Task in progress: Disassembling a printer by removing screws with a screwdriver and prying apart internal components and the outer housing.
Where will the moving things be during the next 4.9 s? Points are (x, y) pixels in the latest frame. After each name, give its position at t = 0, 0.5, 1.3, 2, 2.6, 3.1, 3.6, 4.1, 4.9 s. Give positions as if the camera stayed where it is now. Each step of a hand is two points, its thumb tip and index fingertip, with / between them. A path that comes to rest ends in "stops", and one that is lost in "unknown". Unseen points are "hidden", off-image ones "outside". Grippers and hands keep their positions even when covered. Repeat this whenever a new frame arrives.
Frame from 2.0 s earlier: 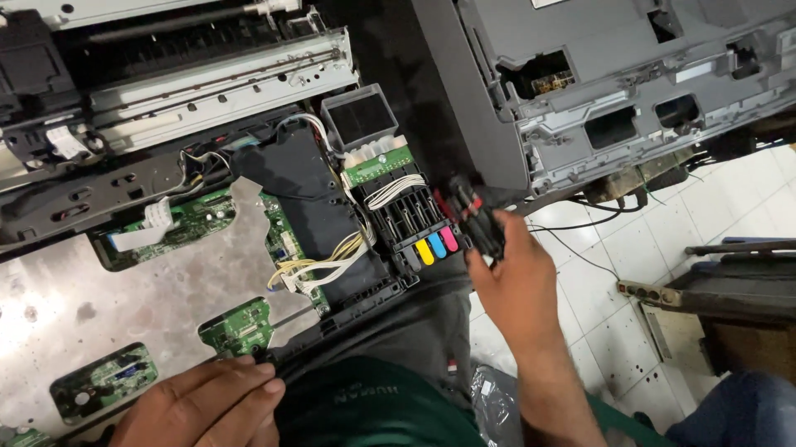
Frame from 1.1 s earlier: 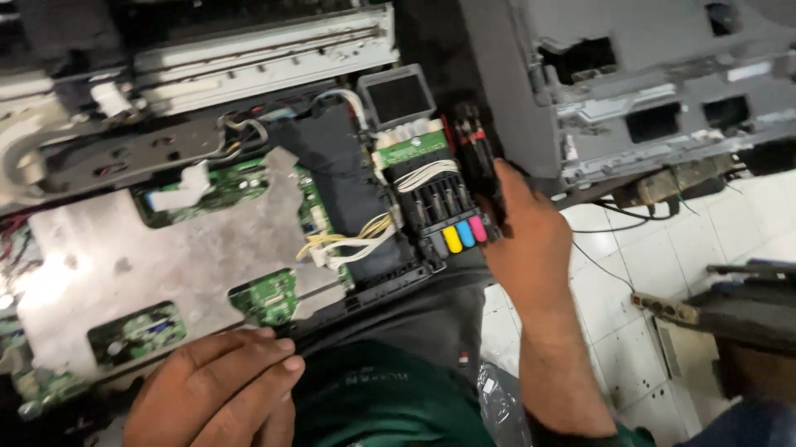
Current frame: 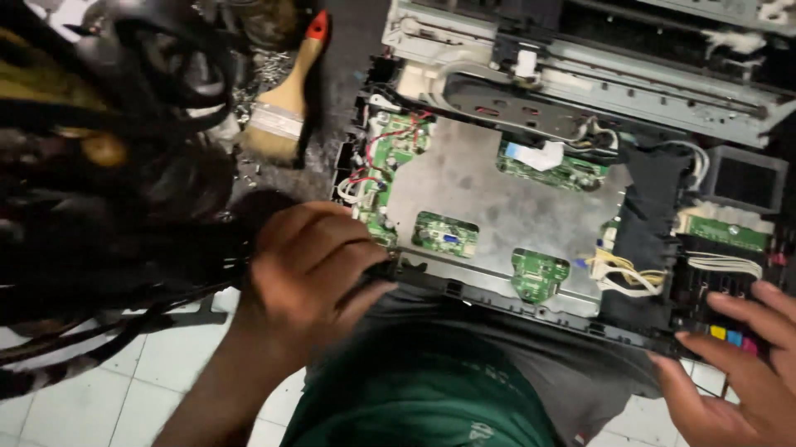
small black rectangular plastic cover: hidden hidden (358, 260) (359, 272) (345, 273) (340, 266) (269, 414) (613, 428) (624, 433)
left hand: (404, 281)/(380, 254) (398, 272)/(385, 259) (381, 262)/(378, 290) (393, 277)/(379, 262) (382, 286)/(300, 251) (379, 283)/(306, 242) outside/(187, 418) (541, 423)/(581, 386) outside/(639, 358)
right hand: (656, 362)/(682, 330) (657, 362)/(681, 326) (660, 368)/(678, 336) (650, 355)/(661, 338) (589, 425)/(610, 387) (540, 404)/(488, 355) (528, 399)/(505, 387) outside/(704, 425) outside/(663, 365)

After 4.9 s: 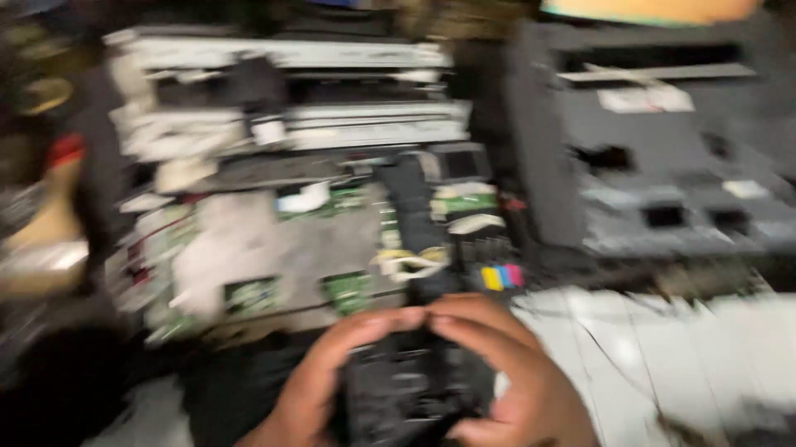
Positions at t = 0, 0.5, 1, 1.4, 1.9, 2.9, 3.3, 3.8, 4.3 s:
small black rectangular plastic cover: (417, 391) (361, 379) (201, 268) (132, 199) (58, 231) stops
long black plastic housing panel: (341, 340) (341, 340) (341, 340) (341, 340) (341, 340) (341, 340) (341, 340) (354, 331) (336, 332)
left hand: (346, 443)/(384, 330) outside/(258, 382) (112, 356)/(59, 294) (65, 258)/(36, 230) (24, 259)/(48, 252) (235, 364)/(196, 355) (216, 348)/(203, 342) (165, 355)/(204, 363) (202, 359)/(218, 364)
right hand: (445, 425)/(436, 324) (397, 406)/(393, 306) (406, 416)/(428, 312) (456, 349)/(443, 279) (490, 296)/(453, 280) (488, 314)/(508, 267) (472, 309)/(474, 292) (477, 312)/(472, 295) (456, 310)/(459, 309)

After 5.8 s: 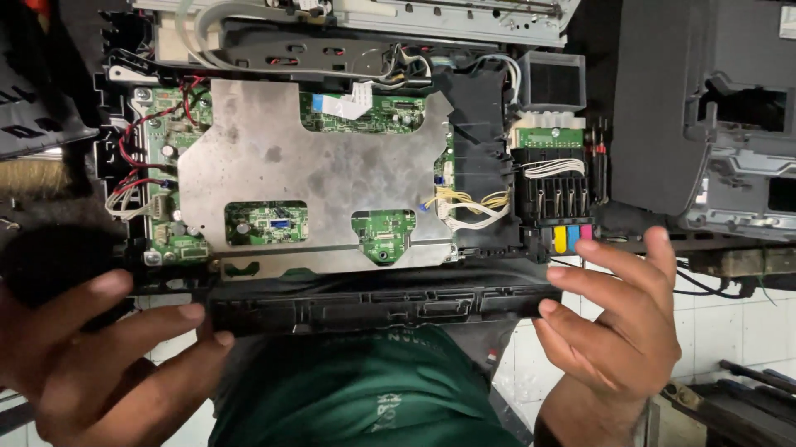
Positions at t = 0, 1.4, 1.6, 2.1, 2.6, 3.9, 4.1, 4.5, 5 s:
red and black multi-bit screwdriver: (598, 161) (598, 161) (598, 161) (598, 161) (598, 161) (598, 161) (598, 161) (616, 197) outside
long black plastic housing panel: (379, 307) (290, 63) (21, 31) outside outside hidden hidden hidden hidden
left hand: (217, 339)/(230, 348) (26, 264)/(32, 232) outside (6, 218)/(17, 199) (82, 205)/(63, 209) (110, 265)/(132, 195) (105, 270)/(128, 196) (111, 262)/(127, 211) (379, 374)/(389, 344)

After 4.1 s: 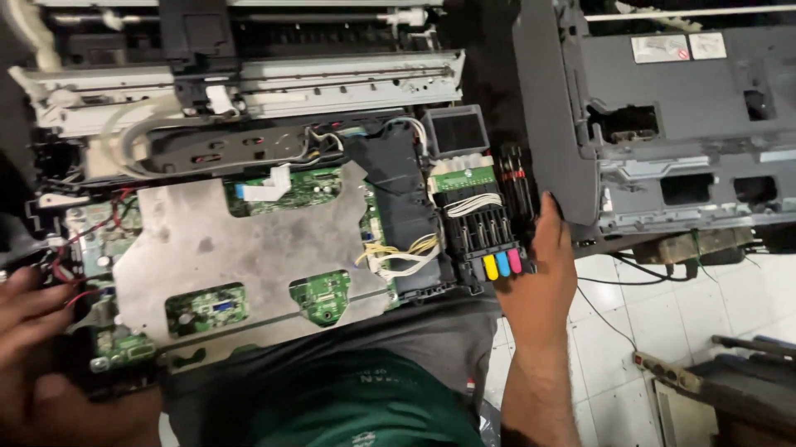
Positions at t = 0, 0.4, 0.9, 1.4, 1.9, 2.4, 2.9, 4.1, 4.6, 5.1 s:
red and black multi-bit screwdriver: (520, 186) (535, 213) (668, 269) (597, 268) (525, 346) (359, 131) (122, 178) (135, 190) (138, 205) (139, 209)
left hand: (37, 386)/(64, 304) (46, 375)/(64, 319) (293, 440)/(303, 408) (444, 364)/(434, 336) (400, 409)/(383, 381) (60, 275)/(57, 253) (115, 214)/(113, 233) (67, 202)/(90, 209) (57, 258)/(36, 273) (4, 271)/(23, 304)
right hand: (493, 260)/(544, 197) (540, 277)/(534, 232) (629, 384)/(551, 297) (542, 339)/(597, 198) (539, 397)/(505, 289) (328, 302)/(307, 233) (118, 286)/(112, 217) (157, 282)/(144, 236) (150, 292)/(123, 218) (163, 292)/(135, 245)

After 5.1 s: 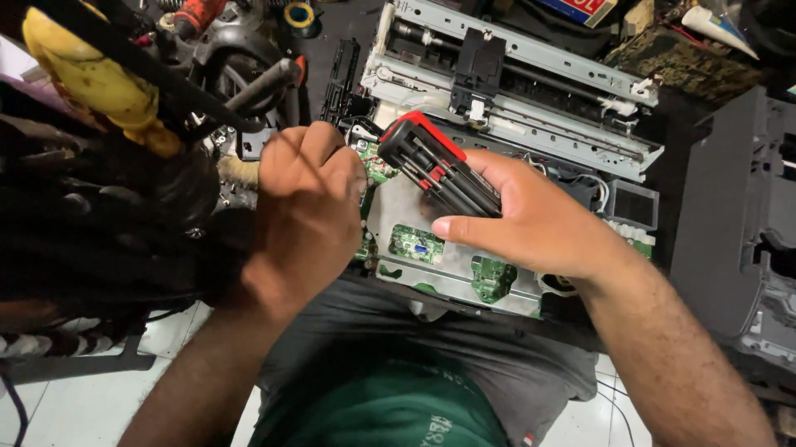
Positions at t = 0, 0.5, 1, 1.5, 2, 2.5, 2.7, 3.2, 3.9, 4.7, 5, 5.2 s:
red and black multi-bit screwdriver: (435, 168) (435, 169) (433, 174) (432, 179) (432, 177) (425, 183) (425, 185) (424, 187) outside outside (778, 274) (745, 257)
left hand: (340, 170)/(346, 194) (362, 201)/(351, 194) (342, 184)/(341, 189) (350, 213)/(331, 207) (342, 213)/(330, 216) (343, 206)/(331, 209) (344, 205)/(329, 208) (333, 199)/(325, 206) (405, 291)/(402, 280) (549, 307)/(572, 304) (544, 300)/(570, 300) (544, 299)/(568, 298)
right hand: (437, 225)/(417, 188) (435, 226)/(415, 177) (434, 232)/(412, 182) (433, 233)/(413, 172) (435, 233)/(415, 177) (430, 240)/(411, 182) (430, 239)/(410, 179) (431, 240)/(410, 189) outside (782, 349)/(721, 269) (759, 323)/(682, 253) (733, 303)/(664, 242)

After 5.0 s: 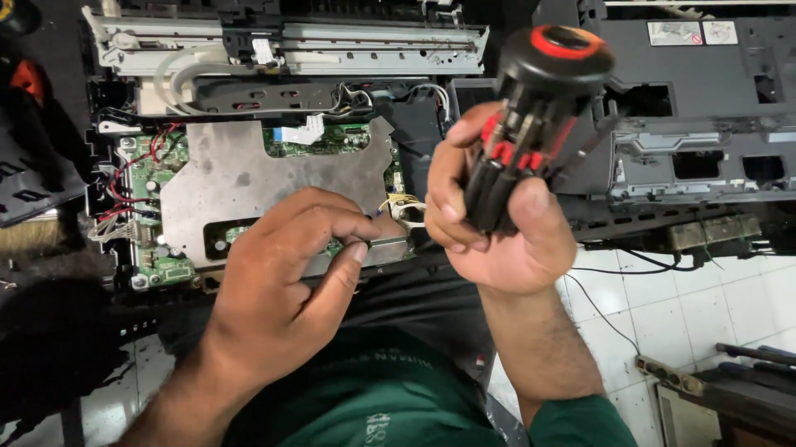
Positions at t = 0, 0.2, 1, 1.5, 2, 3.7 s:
red and black multi-bit screwdriver: (532, 127) (508, 118) (496, 156) (528, 172) (535, 196) (553, 194)
left hand: (365, 243)/(389, 232) (366, 241)/(387, 230) (365, 233)/(352, 172) (482, 246)/(489, 167) (505, 277)/(491, 233) (514, 244)/(473, 187)
right hand: (526, 189)/(454, 138) (506, 176)/(443, 133) (475, 233)/(404, 177) (490, 247)/(432, 176) (697, 216)/(649, 95) unknown

